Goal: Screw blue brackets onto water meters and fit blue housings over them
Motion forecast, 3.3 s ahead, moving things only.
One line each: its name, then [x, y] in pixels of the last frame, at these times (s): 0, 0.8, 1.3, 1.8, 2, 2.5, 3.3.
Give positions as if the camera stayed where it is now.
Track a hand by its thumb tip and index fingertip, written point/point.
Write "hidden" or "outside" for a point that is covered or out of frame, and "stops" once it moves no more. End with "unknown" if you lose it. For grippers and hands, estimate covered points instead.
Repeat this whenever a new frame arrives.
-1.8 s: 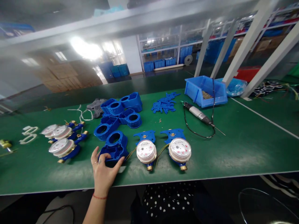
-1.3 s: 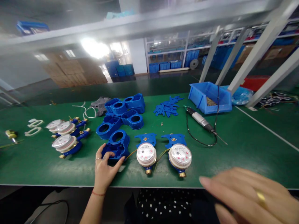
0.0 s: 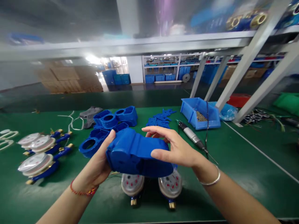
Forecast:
blue plastic meter housing: [139, 156] [142, 116] [133, 111] [148, 122] [150, 124] [157, 130] [161, 135]
water meter with white dial and blue bracket: [170, 184] [170, 184] [167, 180] [184, 174] [188, 183] [191, 178] [191, 178]
left hand: [116, 130]/[126, 134] [133, 117]/[140, 118] [125, 114]/[131, 111] [141, 122]/[145, 121] [142, 123]/[146, 124] [154, 127]/[152, 125] [164, 140]/[157, 132]
right hand: [149, 155]/[143, 132] [158, 132]/[161, 121] [167, 198]/[163, 167] [176, 188]/[174, 158] [173, 182]/[173, 169] [171, 155]/[169, 156] [174, 150]/[170, 153]

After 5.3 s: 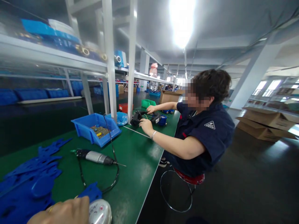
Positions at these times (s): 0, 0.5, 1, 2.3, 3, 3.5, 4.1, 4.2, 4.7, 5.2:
blue plastic meter housing: hidden hidden outside outside [69, 222] [72, 223] [76, 219] [78, 217] outside [82, 212]

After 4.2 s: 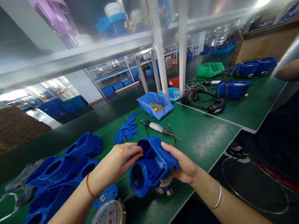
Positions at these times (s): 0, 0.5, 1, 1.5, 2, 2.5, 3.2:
blue plastic meter housing: [152, 165] [147, 165] [154, 161] [154, 160] [152, 165] [151, 159] [152, 164]
water meter with white dial and blue bracket: [166, 182] [166, 182] [166, 182] [157, 163] [154, 171] [153, 163] [154, 171]
left hand: [144, 153]/[147, 158] [136, 153]/[135, 160] [136, 149]/[134, 151] [146, 155]/[141, 145] [142, 165]/[137, 149] [142, 164]/[139, 148] [143, 169]/[139, 152]
right hand: [159, 143]/[147, 152] [172, 144]/[159, 141] [163, 161]/[165, 146] [172, 158]/[170, 147] [161, 174]/[164, 151] [163, 155]/[162, 147] [164, 158]/[162, 149]

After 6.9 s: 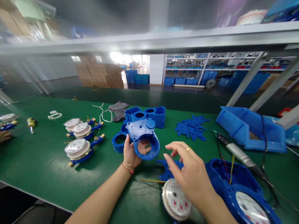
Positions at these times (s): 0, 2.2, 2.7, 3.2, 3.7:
blue plastic meter housing: [143, 138] [153, 144] [154, 143] [147, 144] [144, 149]
left hand: [130, 135]/[146, 135] [134, 136]/[153, 137] [135, 137]/[155, 138] [133, 139]/[149, 137] [133, 144]/[142, 134]

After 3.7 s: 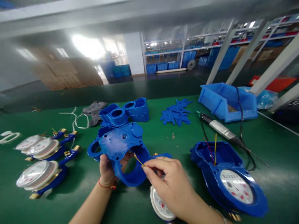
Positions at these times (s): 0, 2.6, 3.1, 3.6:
blue plastic meter housing: [124, 151] [153, 167] [150, 175] [148, 183]
left hand: [101, 155]/[118, 136] [157, 193]/[131, 141] [155, 198]/[131, 149] [134, 172]/[135, 154]

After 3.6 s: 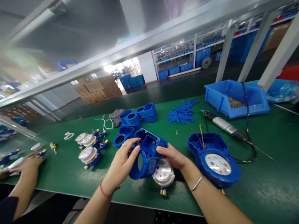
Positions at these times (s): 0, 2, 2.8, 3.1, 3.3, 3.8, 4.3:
blue plastic meter housing: [147, 154] [152, 156] [154, 155] [156, 157] [151, 157] [159, 160] [160, 160]
water meter with white dial and blue bracket: [163, 172] [163, 172] [163, 172] [163, 172] [163, 172] [160, 167] [161, 170]
left hand: [138, 146]/[140, 139] [139, 143]/[139, 147] [139, 142]/[140, 146] [136, 141]/[139, 146] [135, 142]/[139, 145] [139, 140]/[144, 143] [152, 155]/[149, 146]
right hand: [156, 149]/[147, 142] [156, 135]/[161, 130] [157, 135]/[160, 135] [157, 135]/[160, 134] [158, 135]/[159, 134] [165, 151]/[170, 139] [171, 151]/[177, 141]

